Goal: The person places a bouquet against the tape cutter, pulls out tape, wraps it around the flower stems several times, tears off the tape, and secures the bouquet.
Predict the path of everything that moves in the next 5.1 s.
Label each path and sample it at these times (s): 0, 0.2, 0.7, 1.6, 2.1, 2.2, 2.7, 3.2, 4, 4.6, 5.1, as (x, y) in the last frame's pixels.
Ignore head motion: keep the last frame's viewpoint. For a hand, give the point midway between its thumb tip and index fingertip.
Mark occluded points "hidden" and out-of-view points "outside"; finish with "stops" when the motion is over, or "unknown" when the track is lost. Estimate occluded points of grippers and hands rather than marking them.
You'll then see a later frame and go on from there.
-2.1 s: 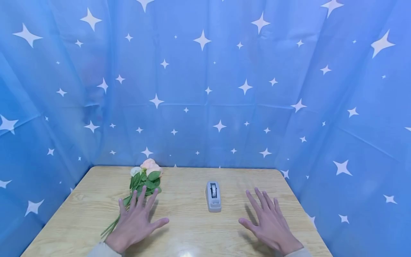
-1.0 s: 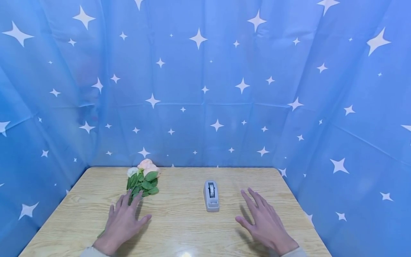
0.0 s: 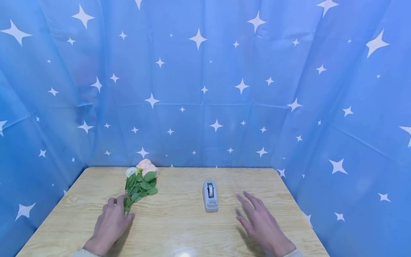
bouquet of pink and white roses: (137, 187) (137, 187) (138, 187) (139, 187) (139, 187) (139, 188) (139, 188) (140, 190) (149, 191) (156, 182) (168, 178)
left hand: (133, 205) (130, 208) (129, 214) (129, 217) (128, 218) (128, 218) (131, 215) (137, 218) (146, 218) (153, 213) (165, 209)
right hand: (242, 206) (241, 206) (240, 207) (237, 209) (235, 211) (234, 212) (232, 213) (229, 213) (223, 212) (217, 211) (214, 212)

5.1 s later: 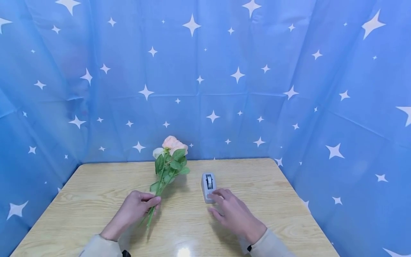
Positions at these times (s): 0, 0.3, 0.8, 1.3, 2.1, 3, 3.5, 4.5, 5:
bouquet of pink and white roses: (166, 171) (172, 171) (186, 172) (202, 176) (216, 182) (222, 187) (229, 191) (244, 192) (239, 193)
left hand: (164, 203) (170, 202) (180, 203) (192, 207) (203, 211) (207, 210) (213, 210) (223, 207) (220, 210)
right hand: (214, 203) (212, 204) (208, 204) (206, 204) (207, 202) (217, 195) (225, 188) (224, 187) (223, 190)

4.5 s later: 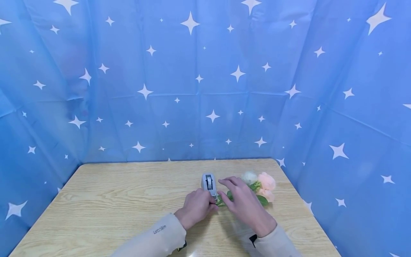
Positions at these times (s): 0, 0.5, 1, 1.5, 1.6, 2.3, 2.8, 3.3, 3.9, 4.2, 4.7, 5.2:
left hand: (223, 208) (220, 211) (211, 216) (213, 210) (214, 210) (206, 193) (212, 188) stops
right hand: (224, 188) (222, 191) (221, 192) (220, 190) (220, 190) (217, 194) (215, 195) (216, 195) (215, 195) stops

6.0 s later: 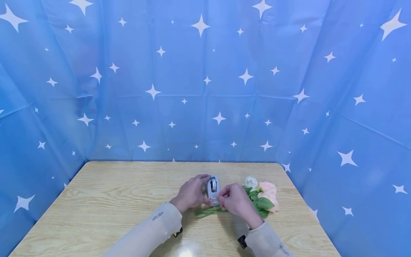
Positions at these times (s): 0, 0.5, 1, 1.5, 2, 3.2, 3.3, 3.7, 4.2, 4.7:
bouquet of pink and white roses: (250, 201) (250, 201) (250, 201) (250, 201) (250, 201) (253, 209) stops
strip of clear tape: (216, 194) (217, 197) (219, 199) (219, 201) (220, 202) (218, 209) (218, 210) (218, 210) stops
left hand: (216, 191) (216, 191) (216, 191) (216, 191) (216, 192) (215, 221) stops
right hand: (224, 200) (225, 203) (227, 206) (228, 209) (228, 211) (227, 217) (227, 215) (226, 216) (224, 219) (224, 221)

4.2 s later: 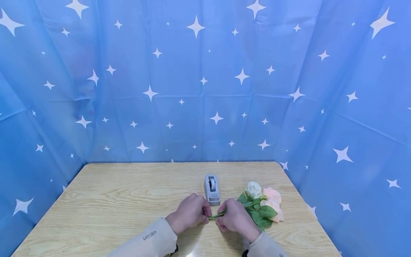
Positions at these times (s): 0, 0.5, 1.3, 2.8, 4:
bouquet of pink and white roses: (251, 207) (251, 207) (253, 208) (256, 204) (251, 196)
left hand: (214, 221) (214, 221) (215, 220) (221, 213) (217, 204)
right hand: (223, 218) (222, 220) (221, 219) (226, 209) (222, 208)

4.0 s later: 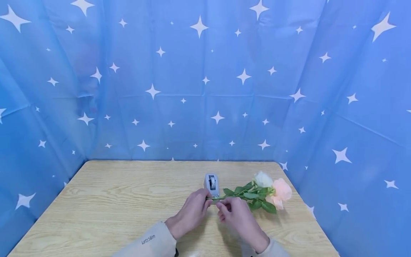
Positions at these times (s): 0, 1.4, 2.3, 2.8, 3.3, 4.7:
bouquet of pink and white roses: (251, 195) (251, 194) (251, 196) (250, 198) (250, 196) (247, 187)
right hand: (222, 206) (226, 199) (225, 196) (226, 196) (224, 196) (224, 193)

